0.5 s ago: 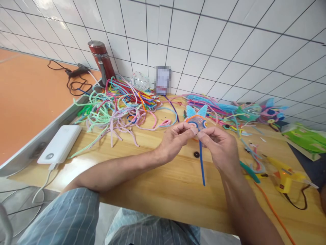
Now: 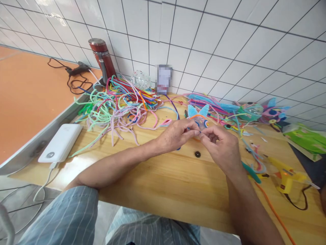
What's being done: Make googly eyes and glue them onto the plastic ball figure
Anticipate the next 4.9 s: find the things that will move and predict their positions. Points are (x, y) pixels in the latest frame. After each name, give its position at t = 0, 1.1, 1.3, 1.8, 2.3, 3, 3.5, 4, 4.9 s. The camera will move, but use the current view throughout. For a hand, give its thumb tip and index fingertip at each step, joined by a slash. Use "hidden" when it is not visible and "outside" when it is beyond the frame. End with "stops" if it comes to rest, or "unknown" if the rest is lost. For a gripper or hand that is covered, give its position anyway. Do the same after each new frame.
dark blue pipe cleaner: (200, 131) (198, 144) (195, 145) (200, 145) (200, 147) (200, 143) (194, 141) (201, 147) (201, 148)
left hand: (199, 133)/(197, 136) (196, 128)/(194, 132) (199, 127)/(194, 132) (197, 129)/(194, 132) (200, 131)/(196, 133) (197, 129)/(195, 132) (195, 127)/(193, 132) (195, 132)/(194, 135) (196, 132)/(195, 134)
right hand: (201, 135)/(202, 139) (198, 132)/(198, 133) (198, 131)/(198, 133) (198, 131)/(199, 133) (199, 132)/(199, 133) (198, 131)/(198, 133) (195, 130)/(196, 132) (197, 134)/(199, 136) (198, 134)/(200, 135)

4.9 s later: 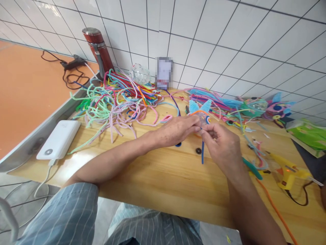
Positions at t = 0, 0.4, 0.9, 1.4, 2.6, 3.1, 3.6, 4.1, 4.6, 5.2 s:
dark blue pipe cleaner: (203, 144) (198, 139) (203, 144) (205, 143) (199, 142) (201, 142) (194, 137) (200, 140) (199, 135) (201, 142)
left hand: (198, 128)/(197, 131) (199, 122)/(195, 127) (200, 125)/(197, 129) (199, 125)/(197, 129) (198, 124)/(196, 128) (197, 124)/(196, 128) (195, 123)/(193, 128) (197, 124)/(195, 129) stops

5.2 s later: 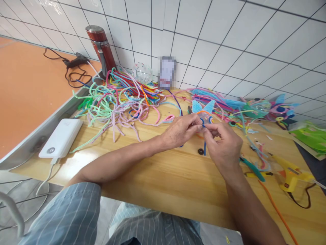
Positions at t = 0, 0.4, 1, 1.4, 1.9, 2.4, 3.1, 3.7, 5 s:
dark blue pipe cleaner: (205, 143) (203, 135) (205, 142) (205, 136) (204, 129) (204, 128) (206, 128) stops
left hand: (200, 126)/(199, 129) (208, 124)/(198, 128) (201, 127)/(200, 130) (204, 125)/(199, 129) (200, 126)/(199, 129) (203, 123)/(199, 127) (204, 125)/(199, 129) (203, 126)/(201, 130) (205, 129)/(203, 131)

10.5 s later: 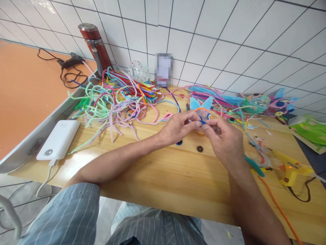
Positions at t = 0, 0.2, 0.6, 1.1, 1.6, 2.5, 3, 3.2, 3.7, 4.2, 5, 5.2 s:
dark blue pipe cleaner: (203, 122) (203, 122) (203, 122) (203, 122) (203, 123) (204, 125) (198, 143) (187, 147) (182, 147) (185, 148) (182, 155) (182, 157)
left hand: (202, 124)/(198, 127) (203, 122)/(197, 124) (202, 124)/(199, 127) (205, 123)/(198, 126) (202, 125)/(199, 126) (208, 126)/(198, 129) (196, 157)/(194, 158) (186, 193)/(185, 196) (180, 199)/(176, 200) (185, 184)/(181, 188) (184, 154)/(180, 160) (183, 153)/(180, 159)
right hand: (203, 126)/(204, 128) (204, 125)/(204, 127) (204, 126)/(203, 129) (202, 126)/(201, 127) (203, 125)/(204, 128) (203, 128)/(204, 128) (200, 145)/(200, 149) (189, 149)/(191, 154) (183, 147)/(187, 153) (185, 148)/(189, 156) (183, 154)/(187, 161) (183, 155)/(185, 161)

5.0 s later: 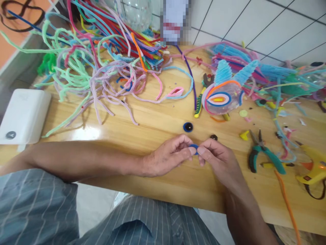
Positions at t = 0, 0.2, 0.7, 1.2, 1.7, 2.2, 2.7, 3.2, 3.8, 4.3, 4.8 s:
dark blue pipe cleaner: (194, 148) (193, 151) (193, 151) (192, 148) (194, 143) (193, 147) (191, 146) (190, 147) (191, 146) (191, 147) (200, 141)
left hand: (198, 149)/(189, 153) (197, 148)/(189, 153) (194, 150)/(189, 154) (194, 145)/(190, 150) (194, 142)/(191, 147) (196, 148)/(190, 150) (196, 144)/(190, 147) (195, 144)/(190, 148) (196, 144)/(193, 149) (193, 146)/(190, 151) (200, 151)/(197, 139)
right hand: (196, 148)/(199, 156) (195, 149)/(195, 155) (196, 147)/(196, 150) (199, 146)/(195, 145) (195, 145)/(192, 141) (197, 146)/(195, 143) (195, 147)/(190, 145) (196, 147)/(190, 145) (195, 147)/(191, 144) (194, 148)/(190, 144) (201, 142)/(199, 137)

